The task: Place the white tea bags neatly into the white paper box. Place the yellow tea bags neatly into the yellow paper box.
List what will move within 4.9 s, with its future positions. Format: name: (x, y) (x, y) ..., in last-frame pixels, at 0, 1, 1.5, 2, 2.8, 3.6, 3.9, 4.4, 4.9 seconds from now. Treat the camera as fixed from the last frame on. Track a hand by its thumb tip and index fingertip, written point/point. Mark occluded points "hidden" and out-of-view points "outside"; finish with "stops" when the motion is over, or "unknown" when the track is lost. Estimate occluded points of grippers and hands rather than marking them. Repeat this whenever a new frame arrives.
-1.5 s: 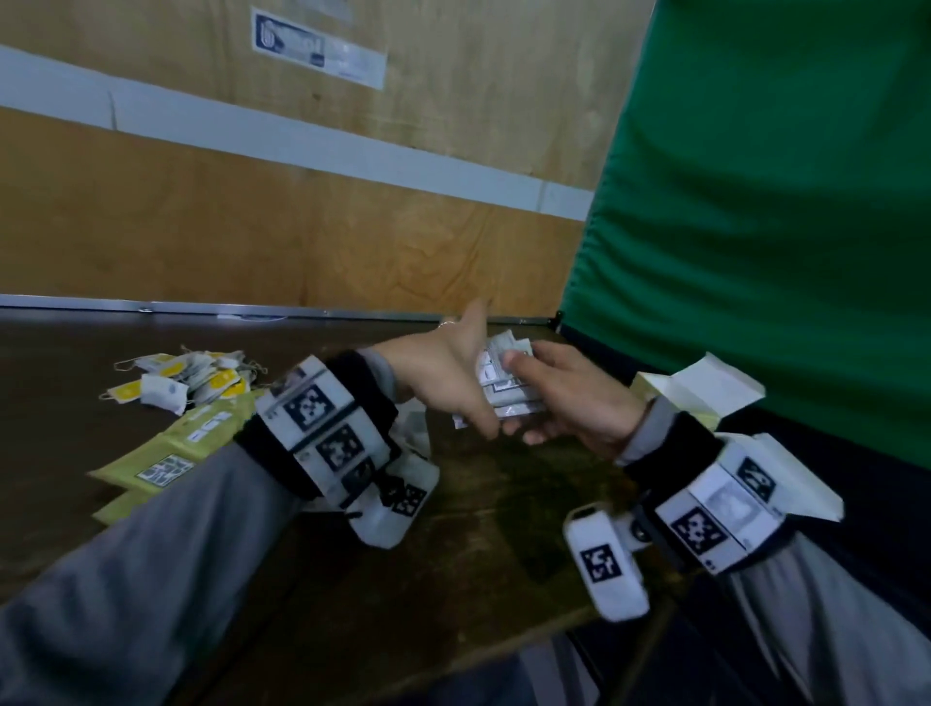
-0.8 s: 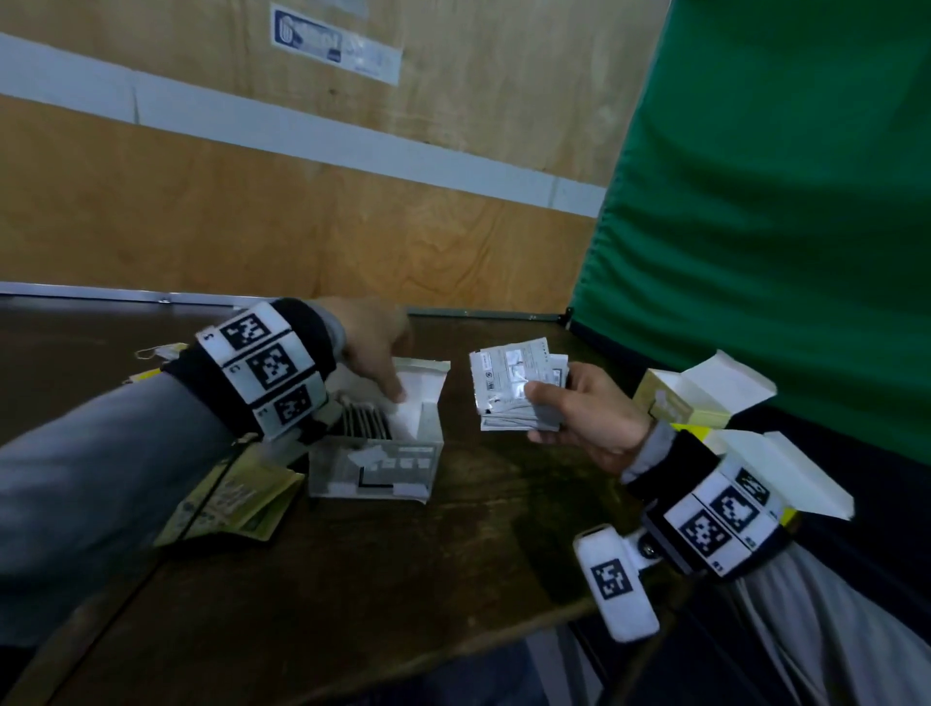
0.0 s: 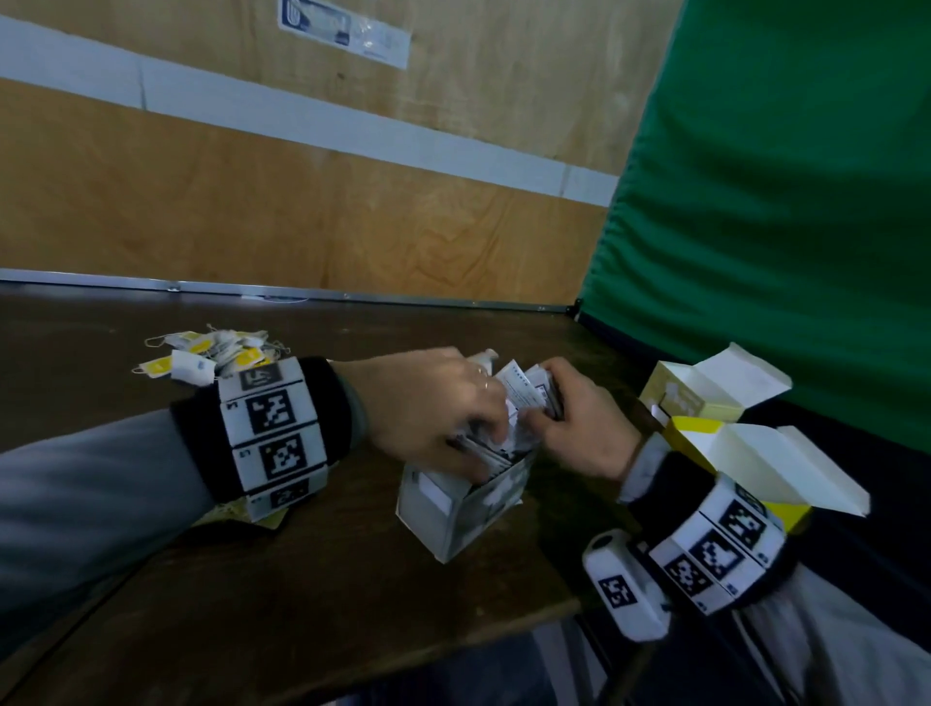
stack of white tea bags: (524, 399) (503, 456) (503, 456) (503, 456) hidden hidden hidden hidden hidden
white paper box: (463, 488) (460, 484) (481, 478) (482, 478) (491, 487) (499, 485) (501, 475) (554, 452) (585, 411)
left hand: (490, 478)/(505, 440) (435, 534)/(493, 438) (433, 503)/(528, 437) (489, 439)/(491, 349) (467, 476)/(509, 428) (481, 466)/(529, 449) (483, 446)/(505, 440) (526, 442)/(545, 428) (551, 438)/(569, 400)
right hand: (519, 409)/(525, 375) (485, 435)/(504, 409) (535, 490)/(519, 446) (534, 376)/(517, 369) (544, 490)/(531, 440) (538, 490)/(543, 470) (529, 489)/(514, 431) (584, 451)/(570, 432) (680, 400)/(703, 402)

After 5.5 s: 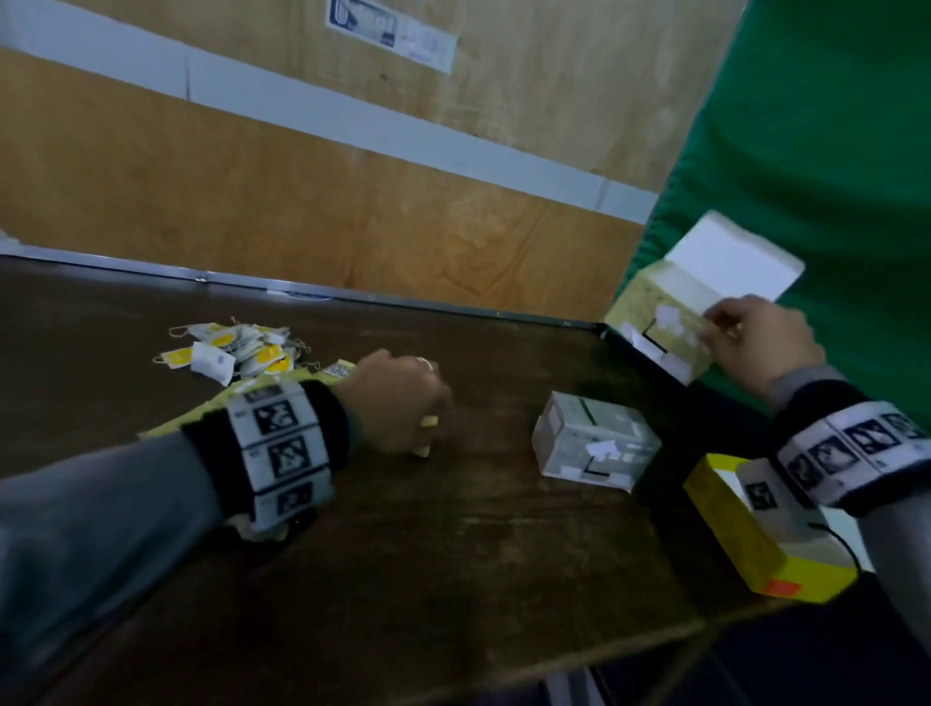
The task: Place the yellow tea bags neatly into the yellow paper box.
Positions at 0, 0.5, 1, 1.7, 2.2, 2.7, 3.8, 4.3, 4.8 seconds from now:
pale yellow paper box: (669, 320) (466, 493) (451, 480) stops
stack of yellow tea bags: hidden hidden (344, 337) (401, 441) (439, 568) (478, 526) (440, 442) (402, 393) (331, 315)
left hand: (457, 431)/(458, 404) (340, 448)/(336, 391) (327, 355)/(339, 342) (312, 443)/(405, 405) unknown
right hand: (702, 334)/(700, 326) (514, 496)/(502, 488) (464, 483)/(465, 457) (390, 492)/(411, 434) (427, 580)/(442, 532) (480, 535)/(483, 500) (464, 455)/(479, 417) (434, 365)/(429, 353) (330, 604)/(316, 474)

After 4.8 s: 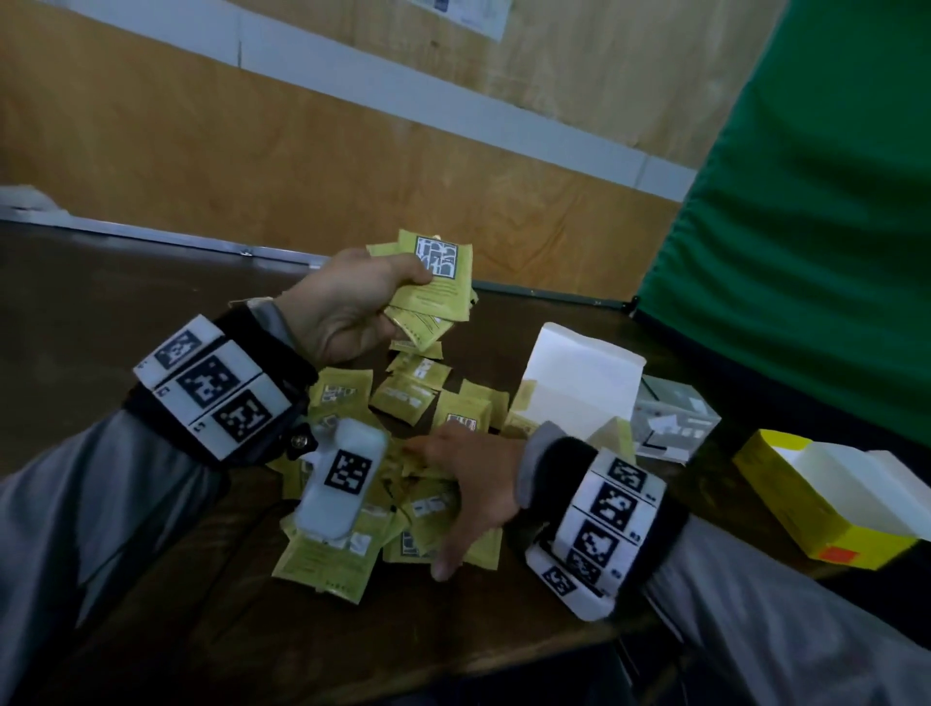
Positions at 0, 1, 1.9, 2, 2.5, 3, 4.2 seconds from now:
stack of yellow tea bags: (426, 287) (439, 305) (436, 328) (441, 325) (428, 327) (457, 348) (477, 344)
left hand: (430, 273)/(429, 277) (434, 296)/(438, 281) (435, 290)/(433, 278) (433, 292)/(417, 256) (421, 285)/(414, 262) (468, 304)/(490, 318) (506, 314)/(529, 331)
right hand: (434, 561)/(400, 443) (528, 311)/(524, 280) (481, 331)/(462, 327) (506, 311)/(489, 320) (434, 355)/(426, 323) (481, 388)/(465, 357) (499, 291)/(517, 240)

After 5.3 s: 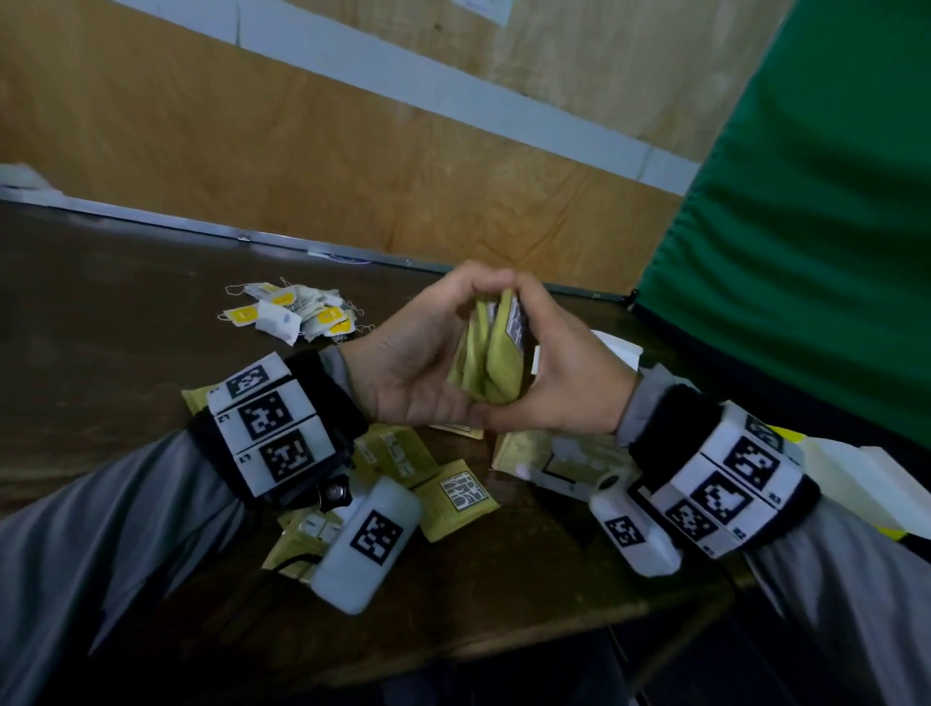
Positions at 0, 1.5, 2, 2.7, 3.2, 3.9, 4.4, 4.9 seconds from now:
pale yellow paper box: (559, 454) (559, 454) (590, 464) (615, 475) (615, 457) stops
stack of yellow tea bags: (490, 346) (625, 365) (594, 408) (589, 430) (609, 440) hidden hidden hidden
stack of yellow tea bags: hidden hidden hidden hidden hidden (372, 477) (469, 399) (464, 378)
left hand: (534, 285)/(550, 343) (600, 441)/(579, 279) (590, 473)/(545, 362) (605, 487)/(581, 453) (576, 483)/(550, 416) (354, 522)/(364, 381) (449, 394)/(431, 384) (451, 377)/(458, 352)
right hand: (462, 417)/(477, 287) (611, 357)/(619, 342) (594, 419)/(595, 390) (600, 420)/(592, 424) (600, 403)/(597, 389) (424, 538)/(442, 465) (535, 421)/(549, 404) (497, 397)/(509, 377)

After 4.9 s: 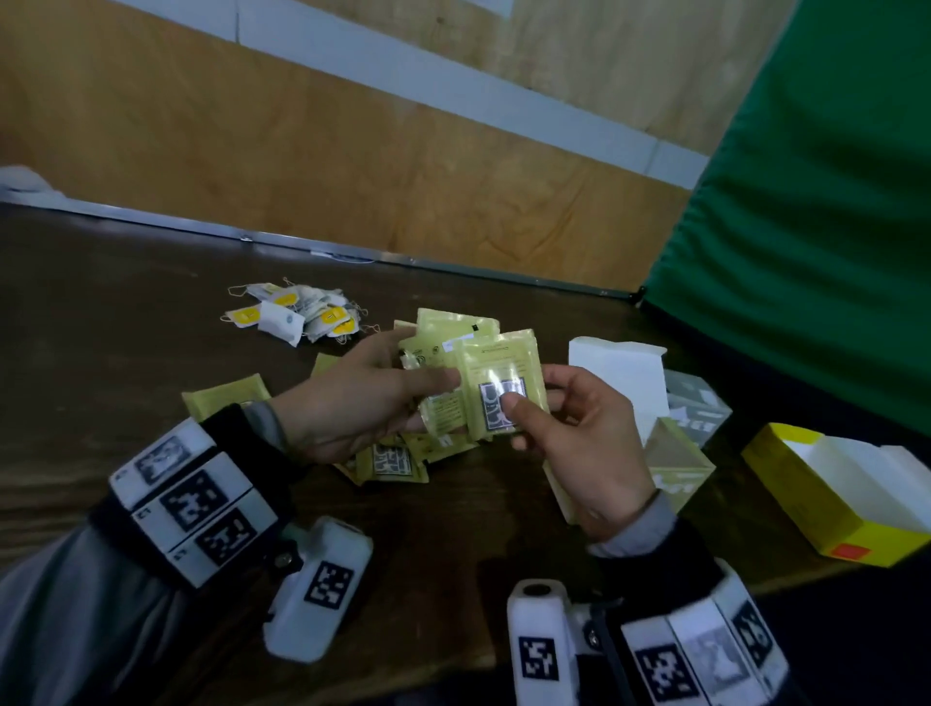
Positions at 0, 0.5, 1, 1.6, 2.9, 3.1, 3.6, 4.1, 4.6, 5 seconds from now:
stack of yellow tea bags: (470, 378) (456, 366) (413, 366) (431, 351) (373, 322) (335, 304) (195, 278) (218, 281) (302, 333) (361, 347)
left hand: (457, 377)/(464, 352) (421, 362)/(443, 352) (397, 394)/(390, 347) (440, 377)/(435, 307) (365, 288)/(376, 258) (365, 300)/(371, 280) (166, 228)/(181, 213) (199, 235)/(221, 237) (314, 280)/(331, 298) (366, 338)/(379, 337)
right hand: (505, 398)/(517, 377) (468, 365)/(481, 339) (412, 346)/(405, 339) (428, 320)/(425, 321) (425, 288)/(424, 279) (349, 281)/(368, 278) (299, 480)/(213, 386) (318, 447)/(282, 407) (409, 326)/(383, 307) (406, 353)/(396, 278)

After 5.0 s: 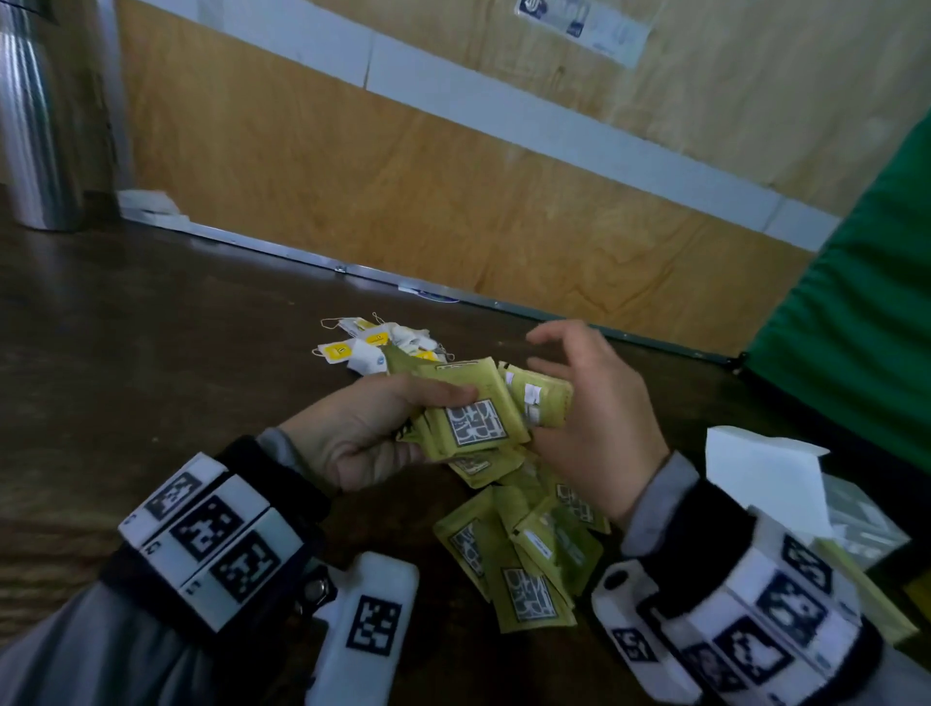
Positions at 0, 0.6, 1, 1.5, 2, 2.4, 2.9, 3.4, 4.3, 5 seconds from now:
pale yellow paper box: (829, 578) (829, 578) (829, 578) (829, 578) (829, 578) (829, 578) (829, 578) (838, 642) (824, 651) (816, 620)
stack of yellow tea bags: (468, 409) (442, 398) (460, 424) (461, 383) (477, 370) (657, 353) (882, 548) (855, 559) (798, 591) (817, 587)
left hand: (477, 401)/(490, 400) (447, 372)/(488, 381) (492, 338)/(538, 393) (501, 359)/(546, 393) (448, 296)/(545, 361) (476, 300)/(538, 367) (719, 522)/(699, 489) (715, 621)/(777, 583) (744, 623)/(807, 547) unknown
right hand: (516, 421)/(517, 337) (439, 429)/(457, 354) (428, 525)/(474, 321) (432, 447)/(472, 312) (466, 403)/(479, 313) (629, 359)/(671, 313) (855, 542)/(870, 473) (825, 536)/(833, 488) (810, 588)/(774, 542) outside/(609, 663)

